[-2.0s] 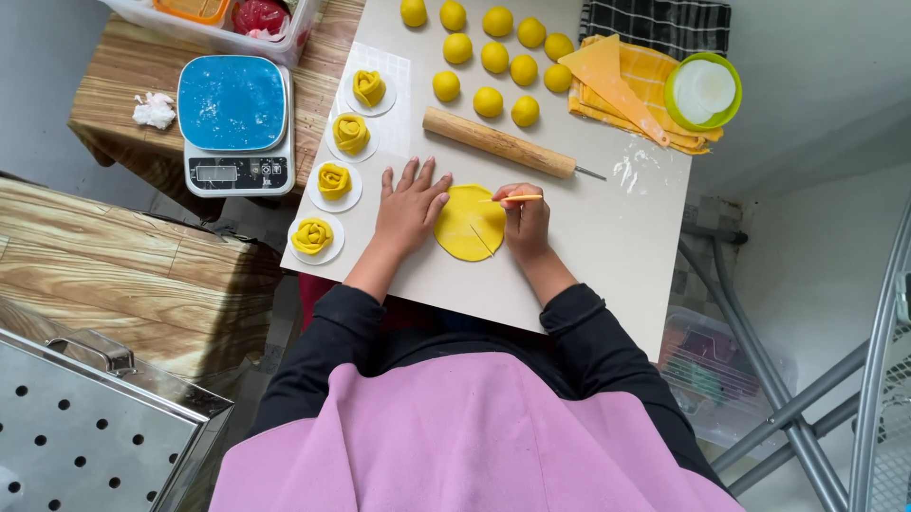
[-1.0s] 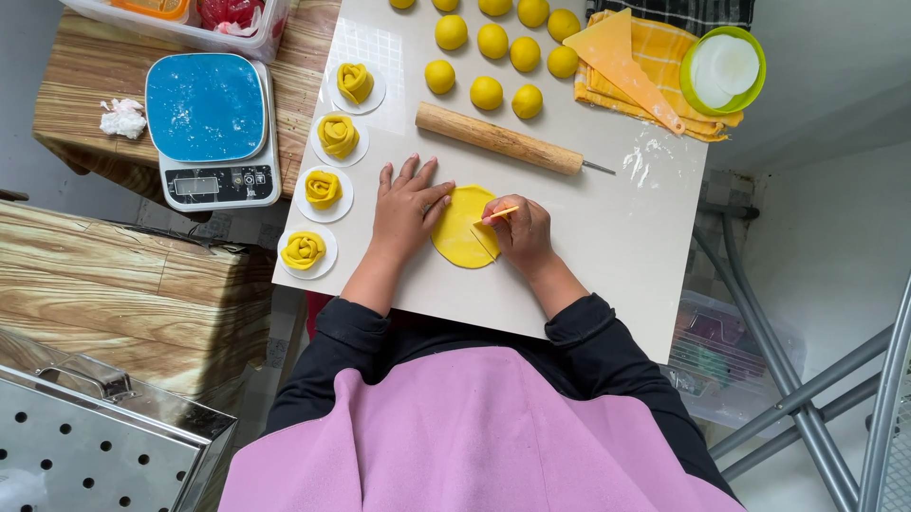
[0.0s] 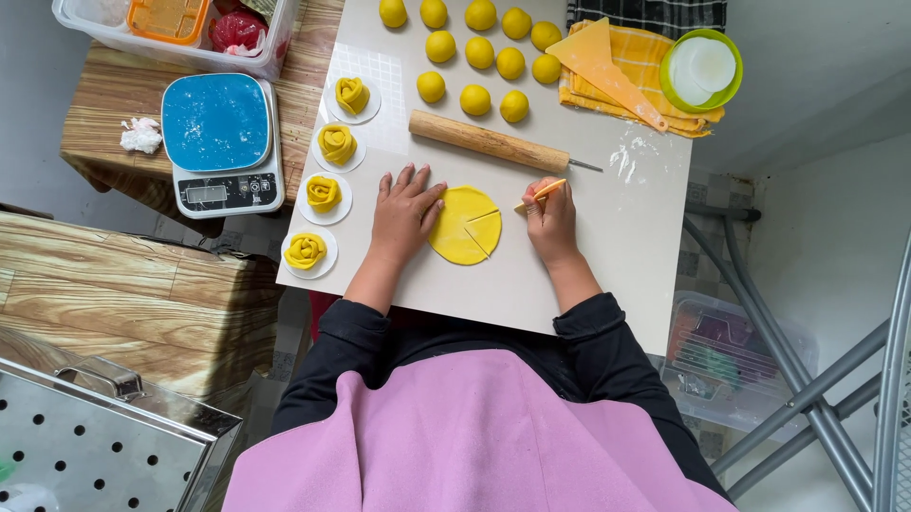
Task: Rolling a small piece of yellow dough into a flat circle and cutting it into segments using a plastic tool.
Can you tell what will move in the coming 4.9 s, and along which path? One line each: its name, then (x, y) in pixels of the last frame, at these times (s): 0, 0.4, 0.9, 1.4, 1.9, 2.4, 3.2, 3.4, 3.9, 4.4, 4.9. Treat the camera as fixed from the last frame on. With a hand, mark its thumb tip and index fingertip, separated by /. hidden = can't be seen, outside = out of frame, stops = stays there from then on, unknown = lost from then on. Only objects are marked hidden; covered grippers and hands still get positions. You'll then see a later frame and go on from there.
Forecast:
small orange plastic dough cutter: (542, 193) (548, 187) (545, 185) (543, 187) (506, 171) (513, 167) (474, 196) (472, 197) (470, 195) (466, 175) (477, 175)
left hand: (442, 201)/(445, 185) (440, 203)/(442, 186) (434, 195)/(433, 194) (435, 196)/(434, 192) (433, 193)/(432, 187) (425, 193)/(427, 184) (427, 195)/(429, 182) stops
right hand: (529, 193)/(539, 193) (532, 189)/(540, 168) (528, 188)/(543, 161) (525, 190)/(543, 164) (486, 175)/(503, 150) (493, 170)/(514, 147) (461, 201)/(464, 177) (459, 203)/(461, 180) (456, 203)/(458, 182) (455, 186)/(458, 169) (463, 174)/(471, 153)

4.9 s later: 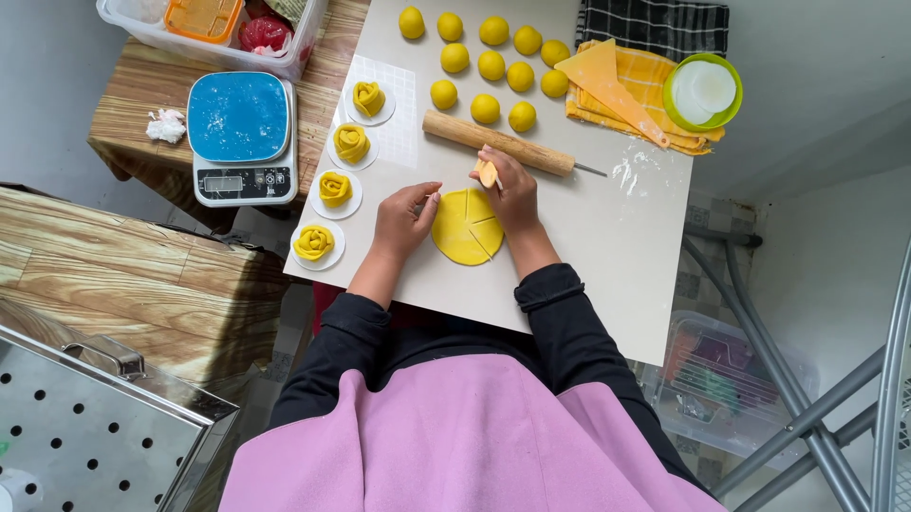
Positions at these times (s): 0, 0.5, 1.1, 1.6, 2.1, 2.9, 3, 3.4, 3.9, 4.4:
small orange plastic dough cutter: (485, 175) (460, 226) (425, 201) (417, 197) (437, 208) (450, 200) (452, 195) (452, 202) (455, 206) (458, 209)
left hand: (437, 196)/(437, 183) (459, 215)/(453, 184) (444, 206)/(435, 189) (436, 205)/(425, 190) (450, 211)/(439, 203) (457, 206)/(443, 201) (458, 208)/(447, 206) (451, 210)/(450, 206) stops
right hand: (472, 173)/(480, 153) (446, 220)/(448, 208) (490, 190)/(505, 166) (499, 169)/(505, 154) stops

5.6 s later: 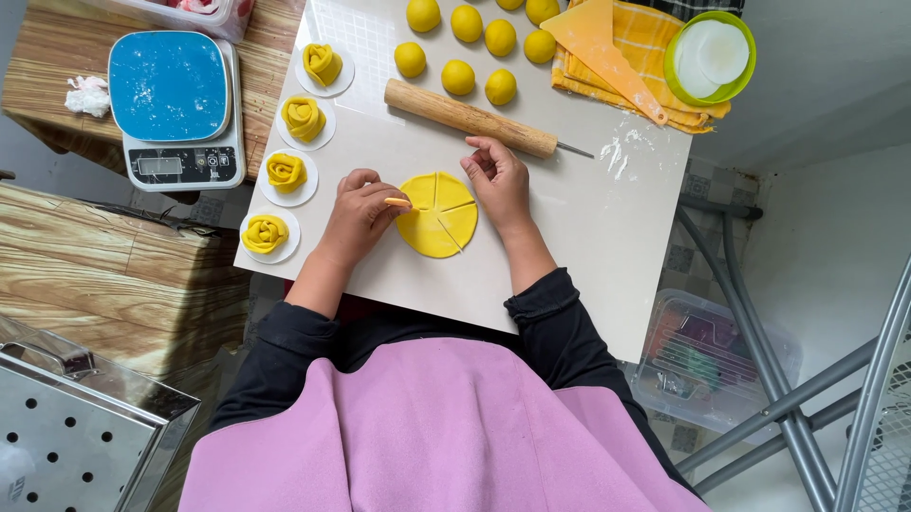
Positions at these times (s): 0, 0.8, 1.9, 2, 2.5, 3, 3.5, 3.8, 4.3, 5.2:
small orange plastic dough cutter: (401, 205) (388, 222) (410, 215) (413, 218) (400, 241) (384, 258) (458, 235) (525, 240) (555, 222) (555, 222)
left hand: (406, 205)/(407, 204) (408, 227)/(407, 222) (420, 221)/(415, 226) (420, 221)/(415, 226) (407, 244)/(401, 248) (391, 265)/(389, 268) (453, 268)/(441, 256) (457, 290)/(449, 265) (440, 283)/(425, 233) (438, 279)/(418, 221)
right hand: (463, 158)/(467, 142) (462, 160)/(467, 142) (460, 162)/(464, 144) (460, 163)/(464, 145) (460, 165)/(465, 147) (465, 170)/(469, 154) (464, 270)/(442, 217) (538, 216)/(526, 214) (445, 270)/(464, 219) (441, 260)/(458, 206)

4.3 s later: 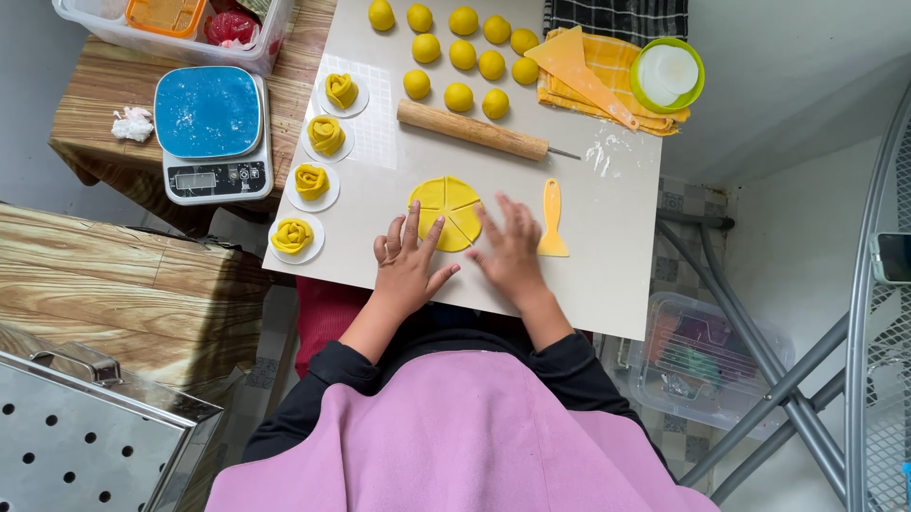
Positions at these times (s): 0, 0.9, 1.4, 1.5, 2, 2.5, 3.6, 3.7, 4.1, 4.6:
left hand: (458, 266)/(442, 222) (456, 264)/(434, 215) (456, 240)/(432, 186) (455, 241)/(430, 185) (453, 236)/(429, 183) (442, 222)/(425, 179) (437, 227)/(424, 187) (440, 230)/(428, 193) (442, 235)/(429, 204) (411, 217)/(407, 209)
right hand: (462, 255)/(476, 207) (458, 245)/(469, 199) (447, 235)/(449, 183) (450, 234)/(449, 180) (467, 227)/(458, 172) (461, 230)/(454, 174) (457, 214)/(449, 194) (459, 217)/(450, 188) (500, 174)/(492, 161) (492, 174)/(489, 175)

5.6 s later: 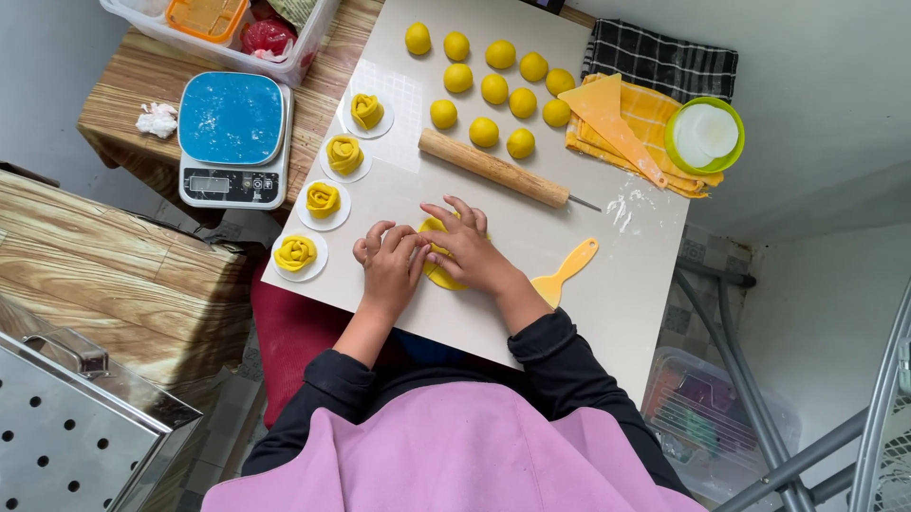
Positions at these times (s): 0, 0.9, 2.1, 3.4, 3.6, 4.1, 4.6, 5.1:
left hand: (425, 246)/(422, 248) (431, 256)/(427, 263) (441, 256)/(439, 252) (451, 264)/(444, 261) (450, 264)/(445, 261) (450, 263)/(446, 255) (449, 261)/(449, 253) (449, 261)/(449, 248)
right hand: (430, 254)/(417, 243) (430, 249)/(428, 242) (446, 238)/(442, 237) (444, 239)/(442, 240) (442, 237)/(443, 237) (447, 233)/(446, 235) (446, 232)/(445, 237) (449, 233)/(453, 235)

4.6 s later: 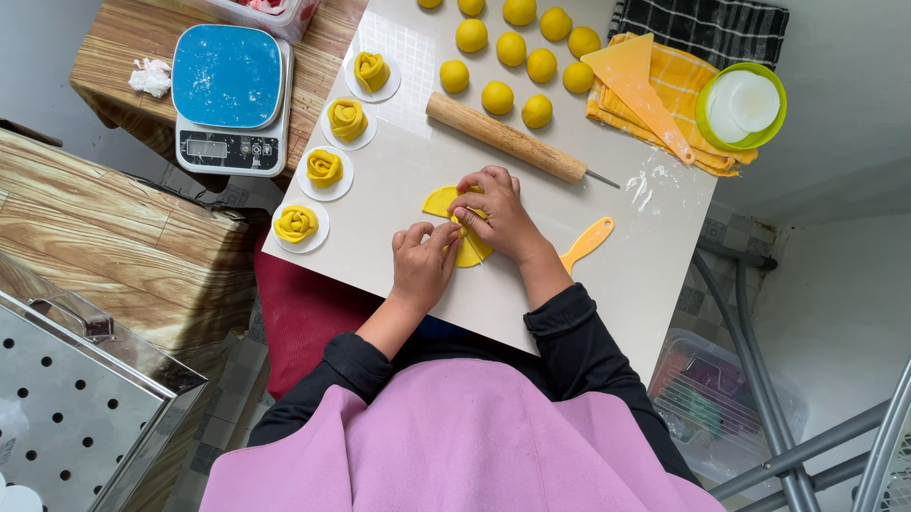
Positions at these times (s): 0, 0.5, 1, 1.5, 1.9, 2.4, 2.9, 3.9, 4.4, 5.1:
left hand: (456, 238)/(457, 230) (457, 239)/(457, 225) (457, 239)/(458, 224) (457, 236)/(455, 217) (458, 237)/(454, 214) (456, 237)/(453, 215) (454, 234)/(443, 204) (464, 229)/(452, 222) stops
right hand: (454, 208)/(453, 213) (457, 209)/(462, 211) (462, 208)/(470, 189) (460, 206)/(454, 207) (456, 218)/(455, 222) (464, 222)/(457, 226) (464, 222)/(458, 226) (464, 223)/(460, 224) (464, 223)/(463, 222) (497, 213)/(499, 198)

